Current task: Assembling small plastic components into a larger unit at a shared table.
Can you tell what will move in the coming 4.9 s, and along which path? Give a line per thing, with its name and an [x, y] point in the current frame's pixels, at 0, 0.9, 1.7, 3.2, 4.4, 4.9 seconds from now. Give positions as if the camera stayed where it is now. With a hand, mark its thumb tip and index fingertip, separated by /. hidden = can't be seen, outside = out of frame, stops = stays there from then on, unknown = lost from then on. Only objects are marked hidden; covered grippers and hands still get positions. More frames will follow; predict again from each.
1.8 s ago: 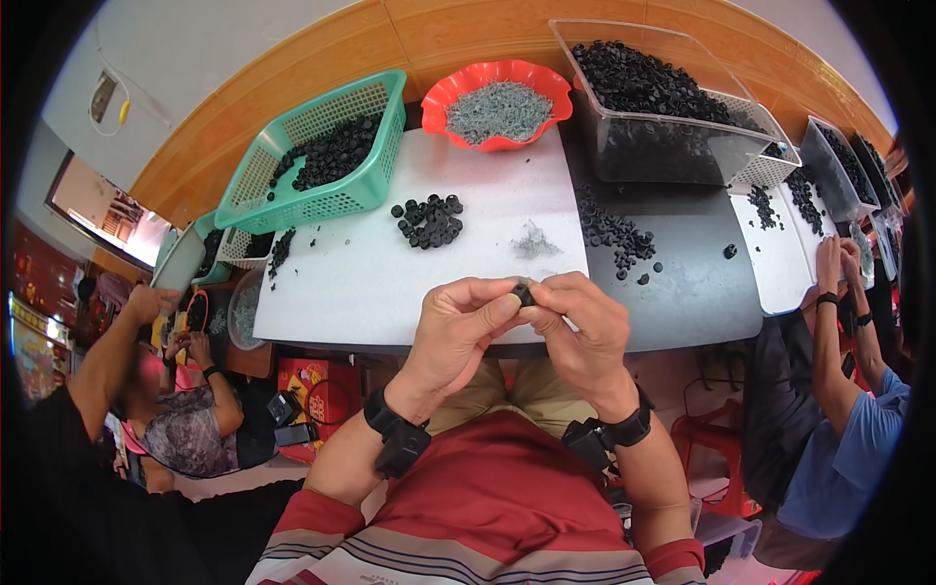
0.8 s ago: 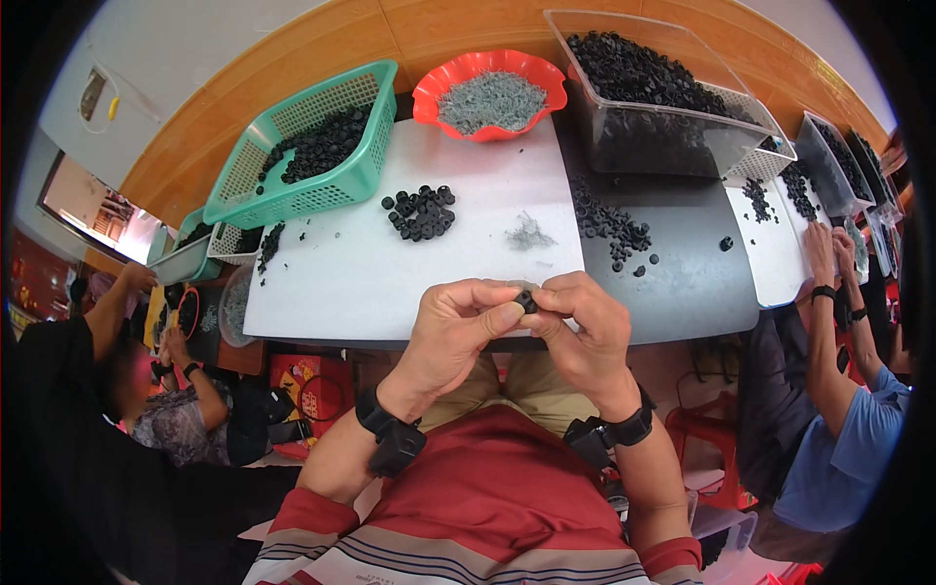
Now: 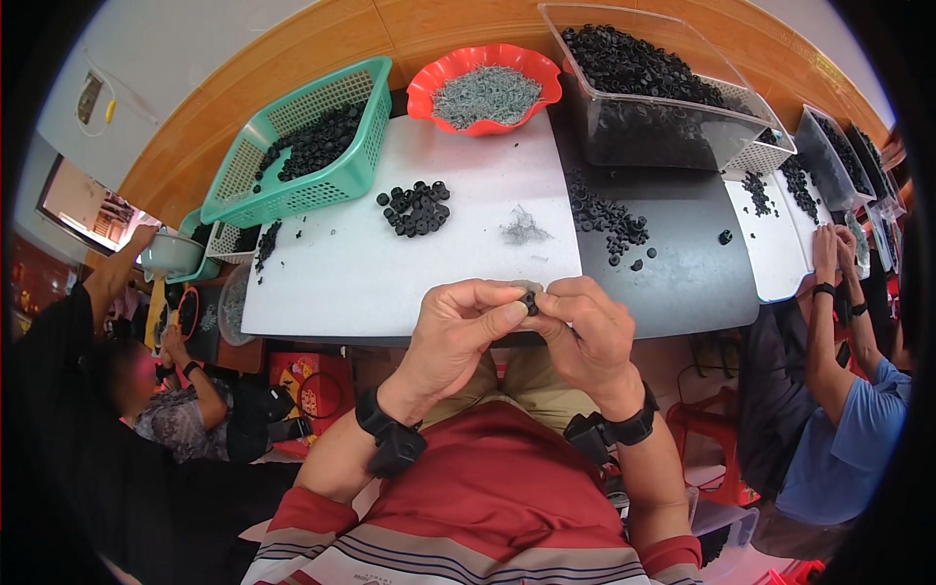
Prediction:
black plastic wheel assembly: [528, 303] [536, 310] [505, 343] hidden hidden hidden
left hand: [512, 312]/[522, 292] [529, 320]/[526, 303] [492, 349]/[491, 334] [405, 225]/[401, 208] [477, 273]/[483, 260] [492, 287]/[496, 263]
right hand: [527, 314]/[542, 302] [542, 318]/[531, 298] [504, 346]/[491, 335] [537, 309]/[537, 295] [557, 267]/[553, 250] [552, 272]/[555, 260]

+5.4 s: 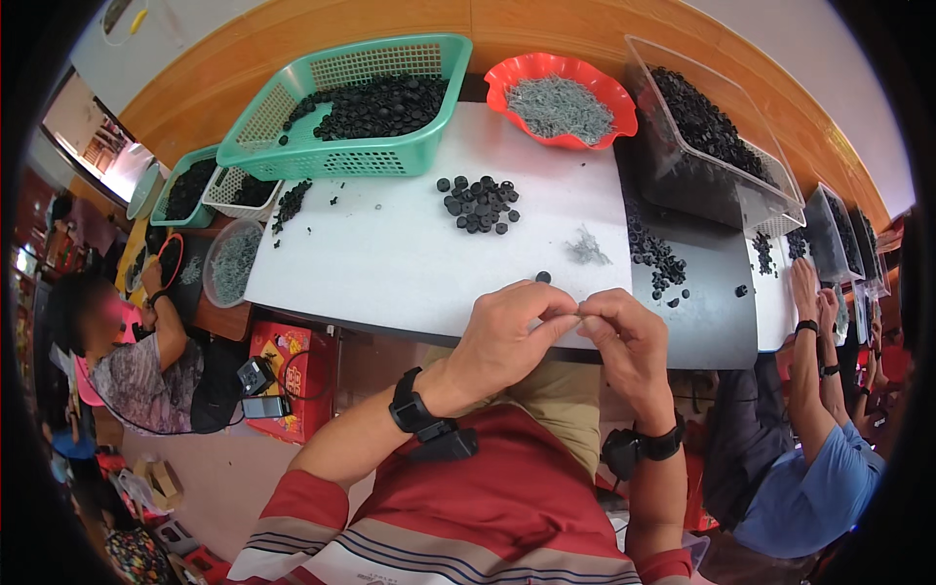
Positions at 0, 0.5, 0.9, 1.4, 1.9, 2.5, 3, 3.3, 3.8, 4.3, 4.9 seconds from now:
small black plastic wheel: hidden hidden hidden [544, 291] [558, 308] [563, 317] [568, 302] [565, 306] [568, 305] [572, 308] [612, 307]
thin grey axle pin: [579, 316] [579, 311] [579, 307] [578, 302] [568, 310] hidden hidden hidden hidden hidden [603, 302]
left hand: [568, 322]/[568, 309] [508, 248]/[513, 230] [503, 242]/[506, 234] [543, 303]/[540, 281] [554, 319]/[557, 295] [559, 328]/[568, 309] [557, 314]/[564, 292] [547, 303]/[558, 287] [545, 297]/[558, 287] [553, 301]/[564, 289] [530, 285]/[530, 261]
right hand: [584, 321]/[584, 311] [590, 315]/[592, 312] [599, 320]/[599, 317] [587, 305]/[588, 301] [570, 315]/[575, 309] [571, 321]/[579, 318] [584, 326]/[592, 309] [561, 323]/[578, 302] [563, 320]/[580, 299] [566, 315]/[586, 299] [599, 317]/[617, 299]

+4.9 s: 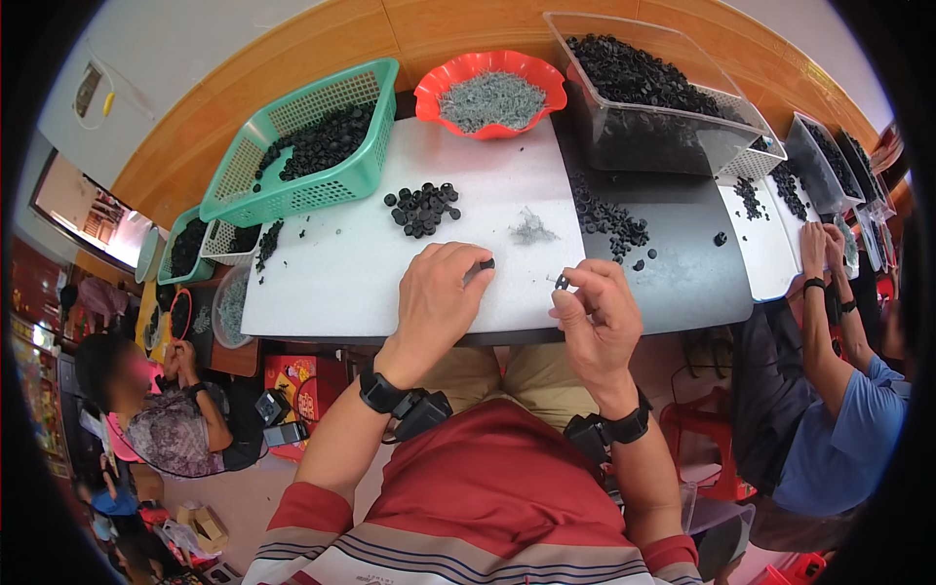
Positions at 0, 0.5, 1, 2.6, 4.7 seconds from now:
small black plastic wheel: [487, 265] [513, 283] [517, 291] [507, 291] [533, 306]
small black plastic wheel: [563, 282] [537, 282] [536, 284] [518, 295] [538, 309]
thin grey axle pin: [553, 279] [527, 283] [527, 285] hidden hidden
left hand: [486, 277]/[482, 253] [513, 297]/[512, 270] [515, 302]/[516, 278] [486, 293]/[502, 272] [517, 312]/[526, 294]
right hand: [551, 295]/[566, 273] [528, 297]/[535, 275] [531, 297]/[534, 277] [517, 306]/[522, 280] [539, 317]/[547, 298]

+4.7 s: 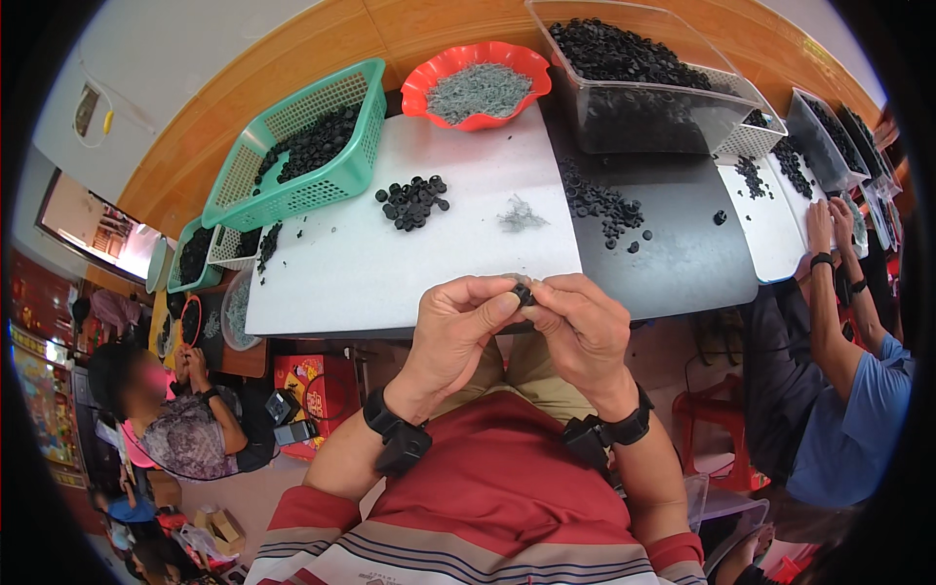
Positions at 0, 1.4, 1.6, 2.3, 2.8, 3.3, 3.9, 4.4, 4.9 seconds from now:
small black plastic wheel: [521, 294] [521, 305] [523, 313] [525, 312] [522, 307] [495, 306] [466, 303] [331, 113] hidden
small black plastic wheel: [526, 297] [527, 308] [527, 316] [529, 317] [526, 310] [501, 308] [472, 305] [334, 110] hidden
left hand: [505, 301]/[514, 282] [508, 313]/[516, 297] [508, 316]/[516, 304] [509, 317]/[516, 307] [508, 312]/[515, 303] [489, 318]/[491, 312] [448, 307]/[452, 295] [438, 303]/[442, 294] [443, 303]/[441, 297]
right hand: [528, 305]/[533, 284] [527, 312]/[529, 296] [525, 324]/[533, 309] [525, 321]/[536, 313] [520, 317]/[528, 302] [499, 329]/[491, 301] [466, 315]/[459, 291] [346, 119]/[349, 93] [470, 186]/[468, 172]

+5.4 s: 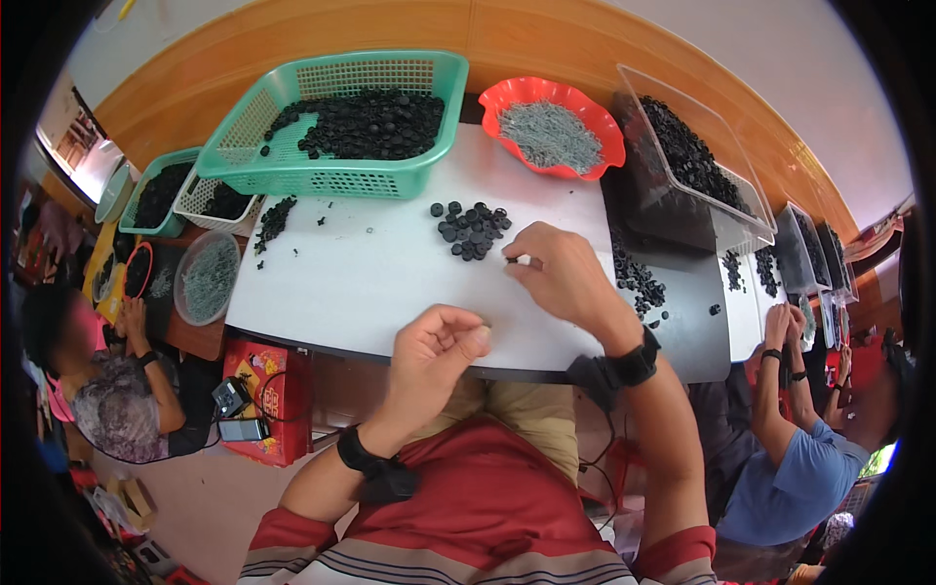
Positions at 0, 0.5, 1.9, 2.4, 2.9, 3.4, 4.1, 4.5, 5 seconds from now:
small black plastic wheel: [512, 259] [516, 341] [531, 342] [528, 341] [532, 343] [540, 353] [548, 365] [554, 363] [563, 364]
thin grey axle pin: hidden hidden hidden hidden [550, 329] [546, 353] hidden hidden hidden
left hand: [486, 337]/[484, 327] [501, 343]/[507, 332] [520, 350]/[522, 339] [518, 349]/[519, 338] [518, 348]/[522, 335] [524, 358]/[531, 342] [533, 369]/[537, 356] [536, 358]/[539, 352] [543, 359]/[547, 351]
right hand: [517, 273]/[512, 260] [526, 354]/[527, 337] [585, 251]/[578, 244] [606, 263]/[598, 255] [562, 338]/[551, 320] [552, 361]/[549, 354] [555, 361]/[552, 351] [559, 363]/[560, 356] [548, 377]/[566, 348]

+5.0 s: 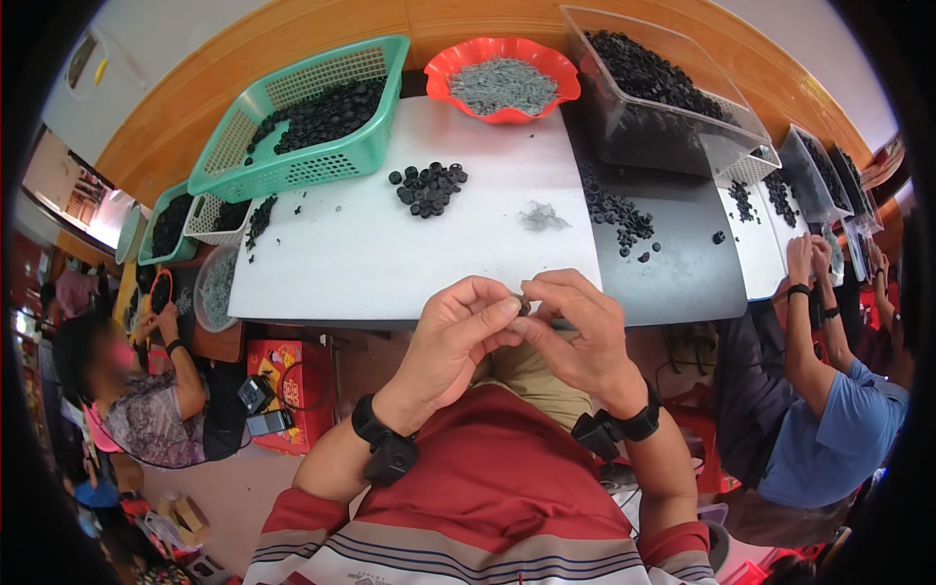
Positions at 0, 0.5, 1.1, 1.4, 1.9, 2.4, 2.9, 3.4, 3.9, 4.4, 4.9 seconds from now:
small black plastic wheel: [524, 306] [528, 300] [532, 298] [535, 296] [536, 295] [537, 295] [561, 289] stops
small black plastic wheel: hidden hidden hidden hidden hidden hidden hidden hidden hidden [407, 220] [426, 231]
left hand: [505, 303]/[510, 295] [509, 303]/[523, 279] [514, 298]/[529, 278] [513, 292]/[530, 277] [516, 292]/[530, 276] [517, 296]/[529, 280] [499, 282]/[497, 254] [401, 208]/[403, 192] [407, 218]/[405, 210] [404, 228]/[406, 213] [419, 246]/[423, 230]
right hand: [518, 324]/[526, 288] [531, 311]/[532, 282] [533, 310]/[539, 290] [534, 306]/[543, 284] [533, 307]/[544, 284] [533, 309]/[545, 286] [553, 298]/[558, 282] [560, 297]/[562, 281] stops

